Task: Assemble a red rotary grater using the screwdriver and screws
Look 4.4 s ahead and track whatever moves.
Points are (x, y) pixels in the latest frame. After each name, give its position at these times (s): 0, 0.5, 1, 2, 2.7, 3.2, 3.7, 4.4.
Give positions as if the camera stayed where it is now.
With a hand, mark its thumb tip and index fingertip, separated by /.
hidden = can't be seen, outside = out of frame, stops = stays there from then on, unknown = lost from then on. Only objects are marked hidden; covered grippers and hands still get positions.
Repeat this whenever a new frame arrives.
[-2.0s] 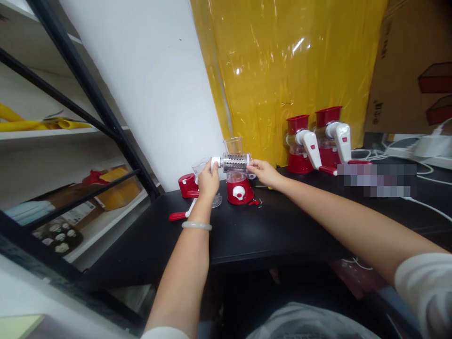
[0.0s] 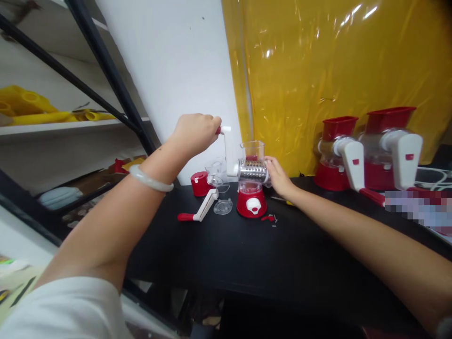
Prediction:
white crank handle with red grip: (229, 151) (221, 170) (226, 183) (224, 160) (220, 177) (222, 194) (222, 186) (222, 186)
red square food pusher: hidden (250, 158) (250, 158) (250, 158) (250, 158) (250, 158) (248, 160) (240, 107)
left hand: (219, 134)/(216, 131) (203, 162)/(203, 162) (203, 197)/(203, 197) (205, 146)/(201, 142) (194, 178)/(197, 177) (198, 216)/(201, 211) (224, 150)/(222, 144) (246, 133)/(233, 113)
right hand: (267, 162)/(261, 162) (267, 164)/(260, 163) (269, 163)/(262, 162) (265, 165)/(259, 162) (264, 165)/(257, 162) (268, 149)/(257, 156) (253, 163)/(251, 162) (249, 114)/(244, 111)

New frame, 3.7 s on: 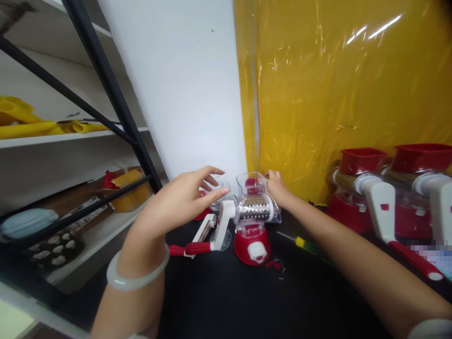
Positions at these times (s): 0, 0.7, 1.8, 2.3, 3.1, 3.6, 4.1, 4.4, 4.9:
red square food pusher: (254, 186) (253, 146) (251, 168) (250, 161) (249, 160) (254, 162) (254, 178) (254, 186) (245, 183)
left hand: (228, 192)/(226, 177) (258, 173)/(242, 143) (252, 183)/(254, 162) (253, 180)/(242, 160) (237, 168)/(244, 155) (257, 181)/(248, 154) (255, 190)/(248, 163) (249, 209)/(248, 167) (244, 216)/(248, 168)
right hand: (259, 188)/(257, 187) (264, 153)/(257, 147) (255, 168)/(246, 160) (244, 178)/(251, 144) (263, 164)/(256, 137) (265, 165)/(256, 135) (256, 167)/(248, 157) (251, 184)/(248, 170) (236, 194)/(253, 157)

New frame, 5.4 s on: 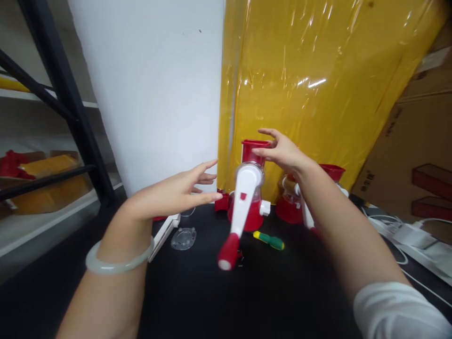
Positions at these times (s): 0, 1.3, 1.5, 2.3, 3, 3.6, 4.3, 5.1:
red rotary grater with clear housing: (250, 195) (268, 196) (268, 198) (277, 195) (276, 207) stops
white crank handle with red grip: (242, 205) (273, 206) (273, 205) (285, 203) (290, 217) stops
red square food pusher: (255, 153) (269, 169) (268, 168) (279, 167) (277, 173) stops
white crank handle with red grip: (163, 236) (163, 236) (163, 236) (163, 236) (163, 236) (163, 231) (227, 233) (228, 222)
white handle cover plate: (165, 239) (165, 239) (165, 239) (165, 239) (165, 239) (167, 236) (240, 241) (246, 253)
left hand: (218, 200)/(220, 161) (267, 201)/(259, 180) (265, 201)/(259, 179) (271, 202)/(265, 176) (177, 208)/(169, 208) (164, 241)/(159, 238) (227, 245)/(226, 235) (233, 246)/(225, 229)
right hand: (252, 153)/(256, 131) (269, 180)/(273, 175) (266, 183)/(271, 179) (277, 182)/(276, 179) (290, 251)/(281, 238) (256, 252)/(247, 243) (249, 259)/(238, 253) (246, 267)/(237, 264)

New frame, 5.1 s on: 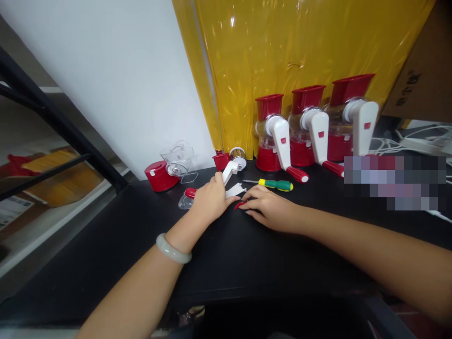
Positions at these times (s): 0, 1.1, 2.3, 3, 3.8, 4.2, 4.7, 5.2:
white crank handle with red grip: (225, 177) (213, 160) (243, 181) (247, 182) (246, 184) (239, 188) (232, 178) (238, 178)
small red latch: (240, 204) (252, 177) (249, 180) (253, 184) hidden hidden (236, 165) (242, 170)
left hand: (235, 197)/(223, 184) (221, 167)/(216, 156) (245, 182)/(248, 179) (250, 185)/(253, 183) (229, 167)/(258, 191) (233, 171)/(255, 199) (242, 178)/(241, 179) (246, 188)/(241, 184)
right hand: (248, 212)/(239, 211) (255, 183)/(257, 177) (252, 185)/(252, 182) (251, 189)/(261, 178) (257, 182)/(261, 152) (255, 184)/(258, 160) (257, 186)/(254, 176) (255, 202)/(250, 202)

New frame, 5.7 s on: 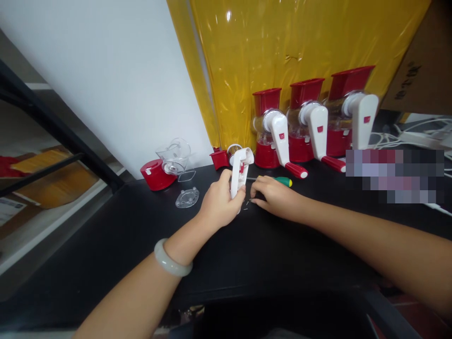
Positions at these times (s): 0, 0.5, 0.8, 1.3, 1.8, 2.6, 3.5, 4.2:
white crank handle with red grip: (237, 175) (238, 176) (240, 177) (242, 179) (244, 179) stops
small red latch: (242, 168) (242, 170) (245, 172) hidden hidden hidden hidden (254, 175)
small metal pin: (250, 200) (249, 181) (250, 179) (249, 183) (250, 183) (250, 182) (250, 185) (250, 187)
left hand: (244, 189)/(240, 183) (245, 190)/(241, 183) (245, 190)/(242, 184) (246, 192)/(241, 187) (245, 192)/(239, 186) (244, 193)/(239, 185) (248, 194)/(242, 186) (252, 198)/(248, 188)
right hand: (253, 200)/(254, 199) (253, 183)/(254, 185) (252, 180)/(258, 181) (251, 184)/(258, 180) (253, 184)/(255, 180) (252, 184)/(257, 175) (251, 188)/(255, 176) (252, 189)/(256, 181)

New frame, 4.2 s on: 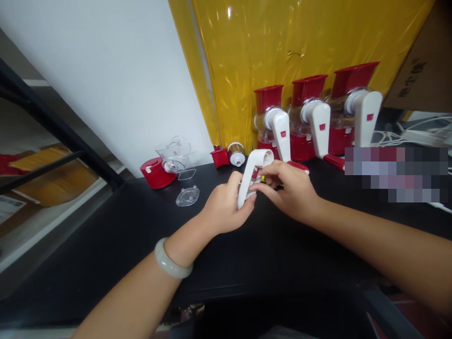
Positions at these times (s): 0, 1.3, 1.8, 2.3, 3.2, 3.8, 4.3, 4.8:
white crank handle with red grip: (248, 179) (249, 176) (249, 176) (249, 176) (217, 165) (211, 161) (220, 162) (232, 165)
small red latch: (255, 173) (254, 171) (254, 172) (255, 173) (220, 156) (215, 155) (223, 159) (234, 163)
white handle cover plate: hidden hidden hidden hidden (227, 192) (229, 183) (251, 164) (261, 160)
left hand: (253, 196)/(249, 186) (255, 192)/(250, 185) (255, 192)/(251, 185) (255, 193)/(249, 185) (222, 164)/(221, 173) (215, 162)/(216, 170) (224, 167)/(221, 178) (231, 171)/(235, 175)
right hand: (254, 188)/(258, 179) (250, 185)/(267, 192) (250, 185)/(265, 193) (249, 185)/(265, 193) (247, 191)/(239, 179) (237, 188)/(232, 179) (260, 161)/(267, 143) (253, 178)/(254, 152)

